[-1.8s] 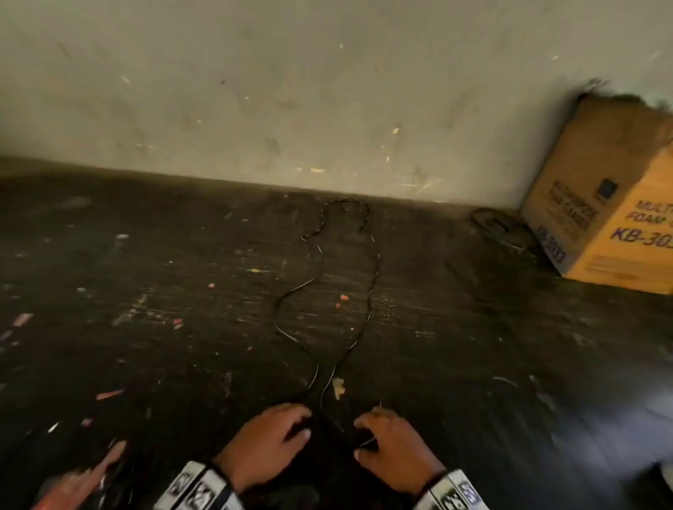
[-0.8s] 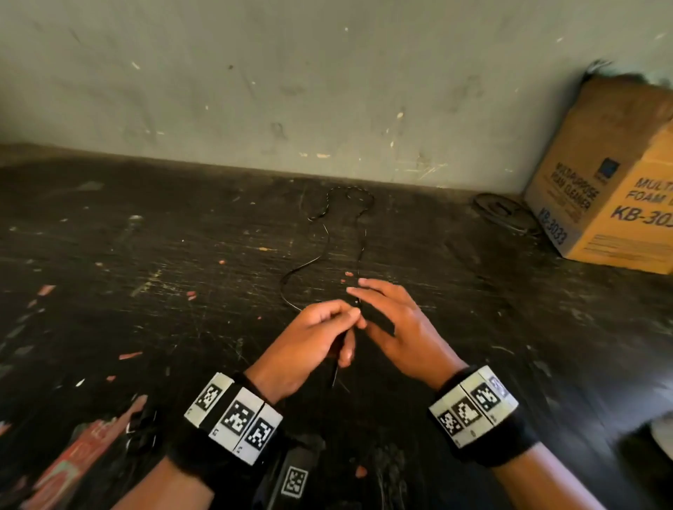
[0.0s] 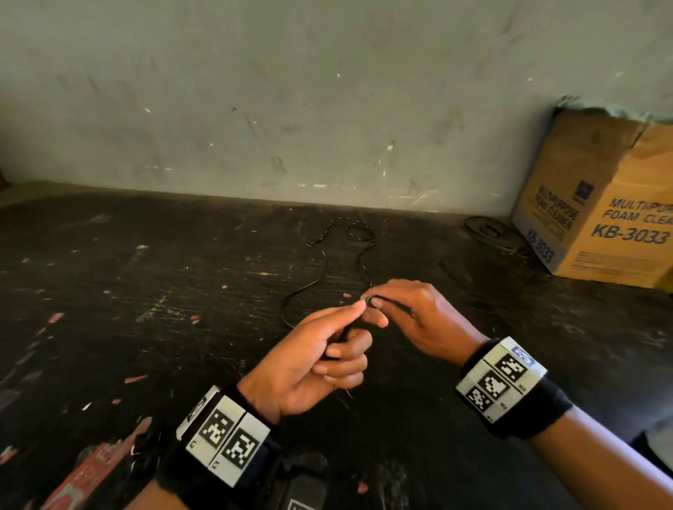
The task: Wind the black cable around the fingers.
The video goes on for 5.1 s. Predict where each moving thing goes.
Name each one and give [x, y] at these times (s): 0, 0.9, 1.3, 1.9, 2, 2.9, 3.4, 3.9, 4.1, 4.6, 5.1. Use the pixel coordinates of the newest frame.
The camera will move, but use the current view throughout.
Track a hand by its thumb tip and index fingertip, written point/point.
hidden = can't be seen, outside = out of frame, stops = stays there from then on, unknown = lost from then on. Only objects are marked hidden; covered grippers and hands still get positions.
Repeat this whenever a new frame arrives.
black cable: [342, 289] [358, 295] [343, 301] [365, 302] [368, 325] [338, 296] [362, 323] [339, 276] [335, 279] [355, 310] [338, 258]
left hand: [364, 302]/[388, 319] [362, 271]/[391, 253] [351, 254]/[345, 230] [379, 298]/[392, 282] [377, 304]/[400, 316] [355, 225]/[356, 210] [367, 279]/[428, 290] [359, 208]/[361, 181] [363, 222]/[361, 190] [382, 266]/[439, 269] [358, 186]/[365, 154]
right hand: [374, 301]/[359, 298] [395, 311]/[387, 320] [370, 376]/[368, 379] [372, 345]/[384, 359] [393, 311]/[396, 316] [346, 362]/[345, 367] [412, 250]/[418, 250] [343, 353]/[340, 365] [348, 352]/[349, 362] [423, 224]/[423, 232] [347, 308]/[344, 322]

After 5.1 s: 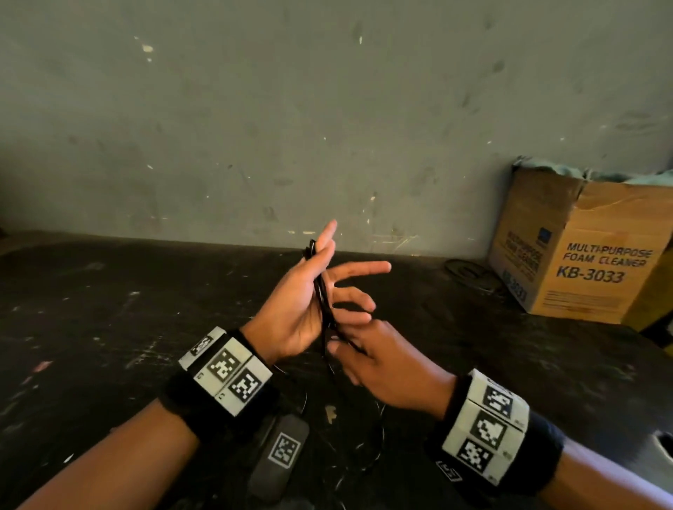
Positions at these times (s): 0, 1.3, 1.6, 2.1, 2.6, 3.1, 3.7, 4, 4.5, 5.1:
black cable: [323, 300] [319, 285] [305, 267] [327, 299] [333, 297] [312, 260] [346, 305] [330, 265] [321, 265] [326, 285]
left hand: [335, 241]/[342, 215] [333, 236]/[349, 205] [316, 225]/[304, 195] [360, 294]/[355, 302] [366, 273]/[399, 246] [349, 242]/[340, 206] [379, 307]/[411, 281] [359, 229]/[382, 196] [357, 256]/[362, 221] [359, 282]/[390, 241]
right hand: [329, 343]/[326, 356] [349, 307]/[343, 310] [325, 347]/[312, 341] [379, 275]/[366, 266] [370, 269]/[378, 284] [333, 326]/[340, 339] [390, 255]/[407, 273] [355, 296]/[346, 305] [338, 321]/[345, 333] [375, 244]/[387, 262]

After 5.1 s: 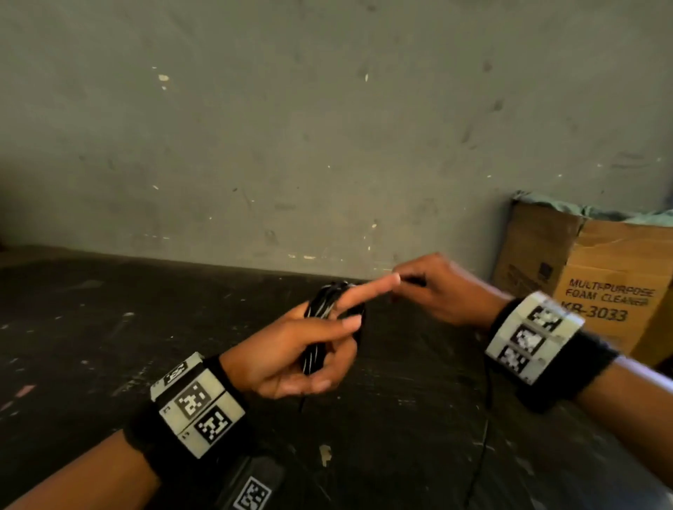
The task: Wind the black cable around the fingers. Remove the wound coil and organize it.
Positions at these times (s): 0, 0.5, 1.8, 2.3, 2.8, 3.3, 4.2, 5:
black cable: [328, 324] [299, 289] [299, 291] [329, 336] [311, 299] [300, 300] [286, 294] [253, 328]
left hand: [362, 325]/[395, 283] [333, 265]/[321, 228] [337, 286]/[340, 245] [352, 319]/[394, 310] [318, 261]/[348, 277] [304, 270]/[303, 301] [268, 274]/[274, 281] [244, 271]/[245, 299]
right hand: [378, 282]/[391, 300] [314, 368]/[326, 383] [309, 360]/[313, 373] [347, 281]/[357, 284] [346, 262]/[316, 283] [304, 294]/[288, 286] [299, 295]/[288, 294] [260, 319]/[254, 326]

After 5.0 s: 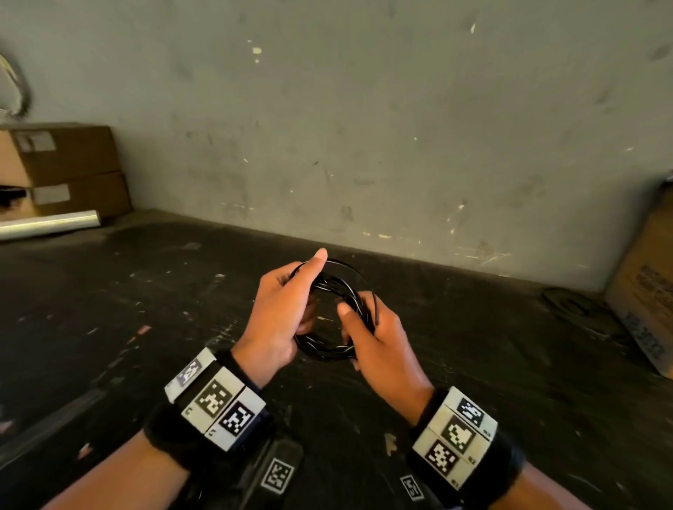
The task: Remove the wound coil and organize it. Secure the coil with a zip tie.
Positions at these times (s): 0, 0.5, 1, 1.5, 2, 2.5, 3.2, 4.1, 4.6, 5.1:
black cable: [331, 313] [304, 316] [266, 345] [164, 431] [111, 463] [148, 462] [260, 424] [330, 396] [325, 398] [326, 413]
black strap tie: hidden hidden hidden hidden [184, 469] [185, 416] [279, 364] [362, 383] [342, 386] [339, 378]
left hand: [326, 252]/[325, 282] [285, 254]/[291, 281] [248, 299]/[257, 317] [175, 374]/[190, 387] [136, 415]/[128, 428] [179, 421]/[170, 425] [269, 375]/[263, 397] [322, 342]/[324, 373] [318, 351]/[322, 367] [331, 367]/[324, 385]
right hand: [339, 305]/[332, 310] [334, 292]/[320, 283] [270, 313]/[268, 318] [163, 397]/[172, 395] [188, 465]/[172, 465] [191, 419]/[186, 416] [288, 356]/[285, 355] [347, 396]/[350, 386] [341, 388]/[336, 382] [343, 398]/[332, 388]

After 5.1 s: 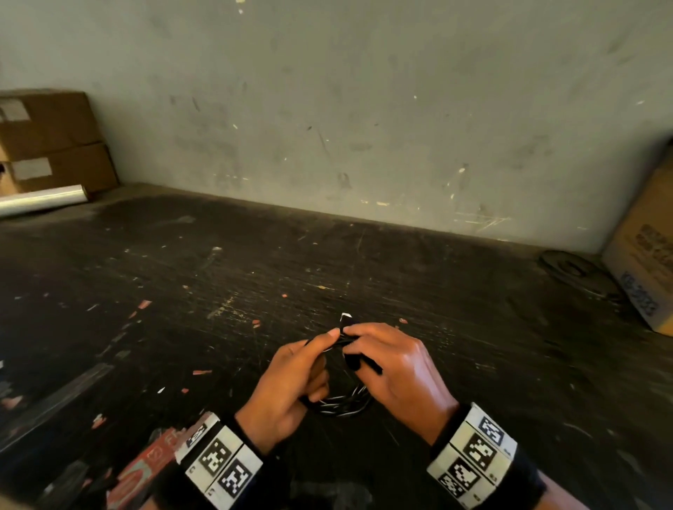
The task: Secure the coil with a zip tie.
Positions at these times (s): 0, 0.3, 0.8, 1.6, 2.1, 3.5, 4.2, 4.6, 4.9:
black cable: [336, 376] [350, 385] [354, 390] [344, 378] [270, 395] [160, 433] [218, 400] [267, 387] [284, 355]
black strap tie: [348, 343] [360, 348] [369, 350] [385, 349] [306, 411] hidden [183, 426] [232, 413] [249, 384]
black strap tie: hidden hidden hidden hidden hidden [188, 387] [240, 353] [291, 340] [297, 318]
left hand: [340, 332]/[333, 350] [348, 342]/[350, 357] [356, 354]/[366, 351] [346, 367]/[342, 336] [255, 374]/[246, 382] [186, 382]/[176, 402] [232, 343]/[237, 365] [278, 325]/[288, 350] [285, 300]/[291, 325]
right hand: [353, 361]/[341, 352] [359, 361]/[355, 353] [368, 355]/[375, 349] [380, 349]/[373, 349] [312, 403]/[309, 388] [188, 393]/[186, 397] [244, 369]/[235, 349] [291, 346]/[283, 336] [283, 335]/[285, 324]

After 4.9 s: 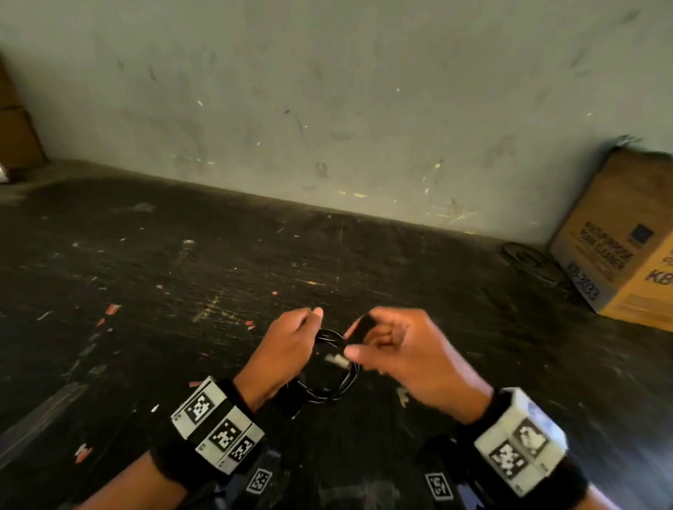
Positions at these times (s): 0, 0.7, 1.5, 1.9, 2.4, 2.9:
black cable: [324, 366] [322, 357] [346, 359] [344, 367] [354, 378] [389, 390]
black strap tie: [291, 400] [289, 387] [343, 400] [341, 405] [331, 413] [367, 426]
black strap tie: [359, 331] [342, 340] [362, 346] [360, 332] [369, 338] [408, 351]
left hand: [321, 308]/[326, 334] [297, 314]/[309, 326] [343, 313]/[344, 332] [351, 316]/[357, 337] [360, 337]/[375, 340] [388, 360]/[394, 362]
right hand: [347, 351]/[345, 338] [329, 347]/[320, 338] [356, 350]/[351, 343] [358, 354]/[346, 338] [367, 350]/[365, 341] [409, 354]/[416, 351]

